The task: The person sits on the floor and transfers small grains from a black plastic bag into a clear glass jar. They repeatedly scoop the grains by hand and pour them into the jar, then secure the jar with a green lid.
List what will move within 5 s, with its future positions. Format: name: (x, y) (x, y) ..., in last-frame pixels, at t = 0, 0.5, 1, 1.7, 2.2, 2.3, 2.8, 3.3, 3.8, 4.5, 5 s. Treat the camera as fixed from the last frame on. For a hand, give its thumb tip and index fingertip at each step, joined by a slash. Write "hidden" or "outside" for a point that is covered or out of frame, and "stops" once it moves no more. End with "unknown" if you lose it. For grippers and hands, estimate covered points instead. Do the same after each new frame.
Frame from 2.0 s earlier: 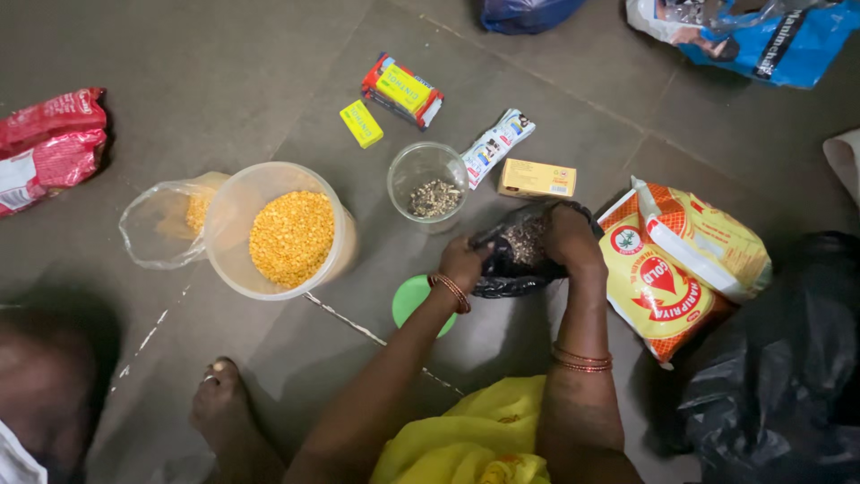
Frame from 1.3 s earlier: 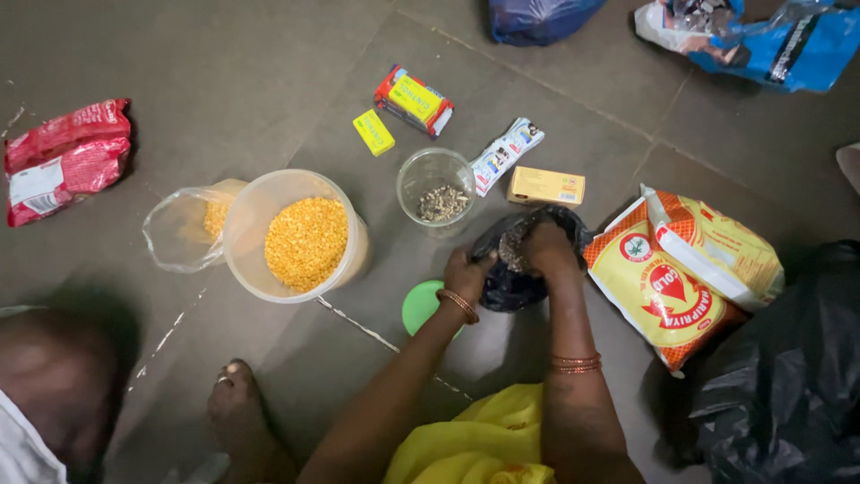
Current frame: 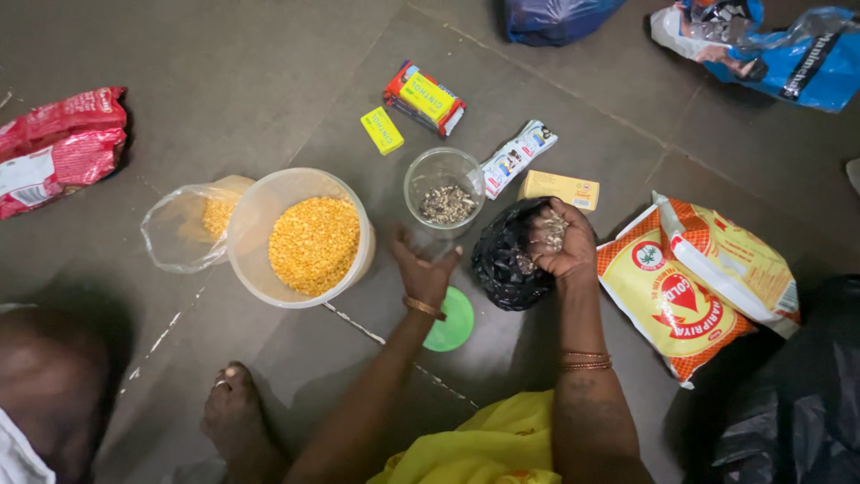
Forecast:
clear jar: (445, 192) (462, 198) (500, 228) (507, 228) stops
left hand: (458, 252)/(401, 225) (473, 239)/(429, 198) (493, 276)/(454, 224) stops
right hand: (556, 198)/(552, 215) (562, 188)/(564, 214) (623, 175)/(617, 206) (620, 185)/(592, 209) (624, 186)/(593, 209) (623, 186)/(593, 209) (621, 186)/(592, 211) (620, 187)/(593, 210) stops

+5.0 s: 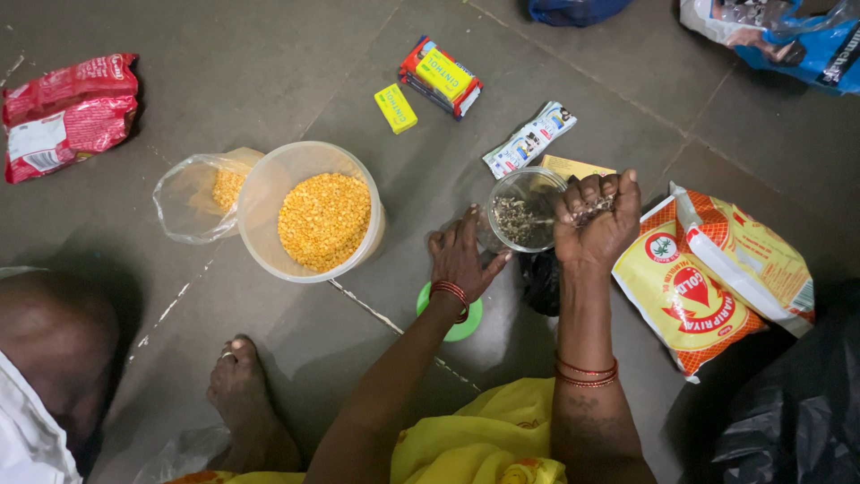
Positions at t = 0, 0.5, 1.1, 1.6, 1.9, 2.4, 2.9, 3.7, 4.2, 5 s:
right hand: (637, 173)/(610, 195) (637, 173)/(610, 195) (634, 174)/(608, 193) (633, 176)/(607, 189) (632, 176)/(607, 186) (633, 176)/(603, 178) (652, 179)/(600, 175) (557, 172)/(543, 181) (526, 196)/(517, 186) (511, 198)/(512, 184)

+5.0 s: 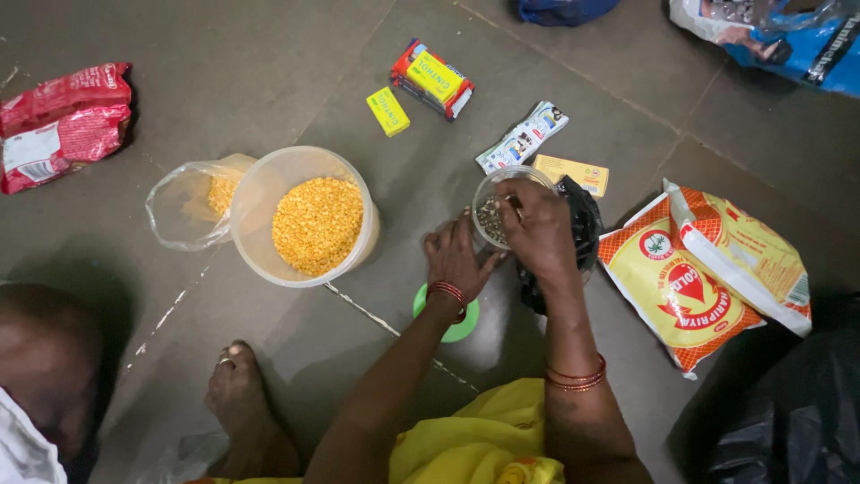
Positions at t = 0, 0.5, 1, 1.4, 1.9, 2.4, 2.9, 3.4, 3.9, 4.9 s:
clear jar: (503, 207) (491, 211) (508, 211) (502, 210) (428, 163) stops
small black plastic bag: (576, 237) (576, 237) (576, 237) (576, 237) (576, 237) (603, 233) (549, 240) (521, 241) (527, 255) (539, 236)
left hand: (502, 256)/(466, 211) (499, 258)/(465, 219) (494, 276)/(486, 261) (522, 287)/(525, 251) (484, 244)/(475, 210) (580, 288)/(554, 235) (493, 240)/(493, 221) (474, 246)/(457, 226) (518, 231)/(504, 202) (509, 221)/(500, 201)
right hand: (502, 201)/(503, 187) (507, 200)/(504, 187) (560, 187)/(568, 173) (550, 193)/(561, 180) (568, 199)/(570, 190) (616, 209)/(614, 196) (548, 220)/(541, 217) (549, 225)/(545, 222) (550, 231)/(549, 215) (578, 209)/(582, 191)

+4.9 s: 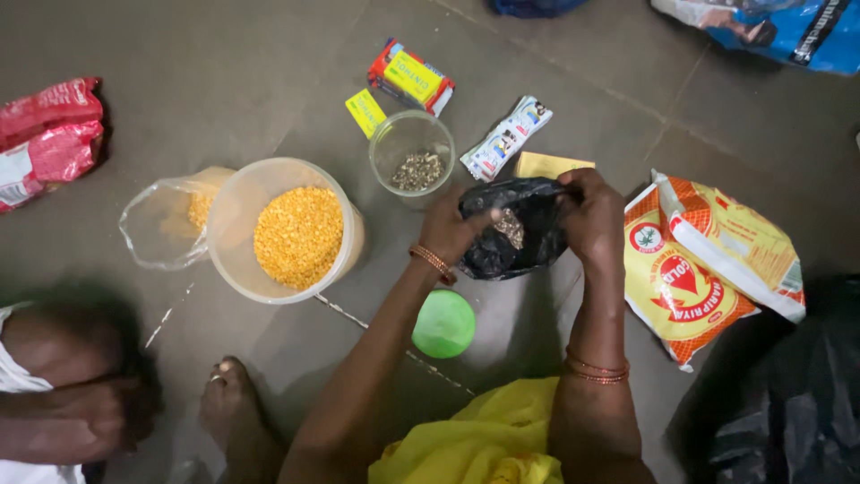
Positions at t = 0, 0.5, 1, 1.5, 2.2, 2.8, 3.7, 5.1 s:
clear jar: (414, 159) (414, 159) (414, 159) (414, 159) (414, 159) (414, 159) (508, 214) (518, 206)
small black plastic bag: (512, 230) (500, 230) (505, 226) (517, 220) (503, 236) (533, 278) stops
left hand: (493, 211)/(483, 190) (459, 220)/(454, 201) (480, 214)/(471, 209) (504, 200)/(500, 190) (475, 224)/(489, 197) (426, 211)/(404, 182) (505, 263)/(457, 185) (508, 250)/(474, 187)
right hand: (562, 193)/(565, 175) (511, 231)/(513, 221) (513, 215)/(516, 211) (528, 195)/(520, 193) (546, 173)/(551, 192) (603, 163)/(605, 184) (610, 156)/(605, 179) (626, 156)/(608, 178)

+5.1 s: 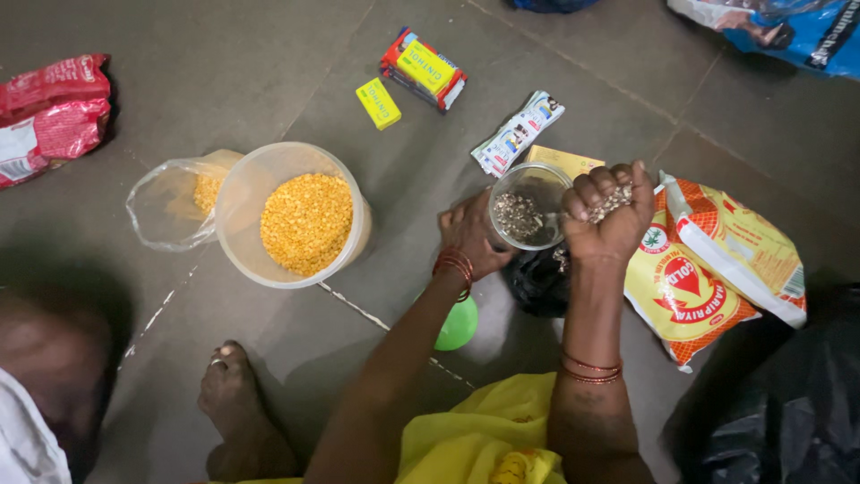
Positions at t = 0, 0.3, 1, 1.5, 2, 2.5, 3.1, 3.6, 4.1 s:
left hand: (516, 252)/(486, 187) (528, 256)/(485, 191) stops

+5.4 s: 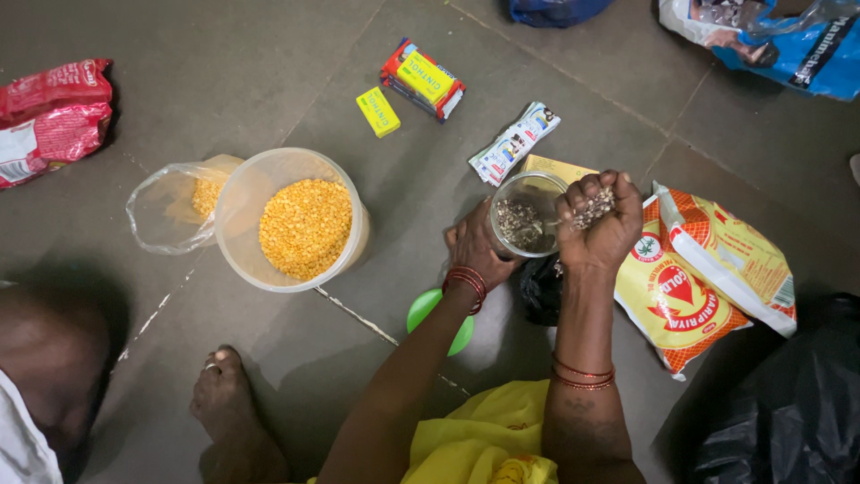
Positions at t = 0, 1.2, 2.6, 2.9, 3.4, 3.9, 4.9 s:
clear jar: (527, 216) (526, 218) (527, 216) (523, 216) (522, 217) (510, 221) (505, 220)
left hand: (531, 259)/(485, 197) (530, 259)/(485, 198) (527, 256)/(485, 196) (527, 256)/(486, 197) (532, 257)/(489, 198) (525, 252)/(489, 199) (514, 240)/(488, 202)
right hand: (628, 177)/(609, 184) (625, 177)/(604, 185) (635, 182)/(594, 194) (593, 174)/(584, 170) (556, 180)/(547, 159) (483, 215)/(508, 162) (485, 207)/(509, 161)

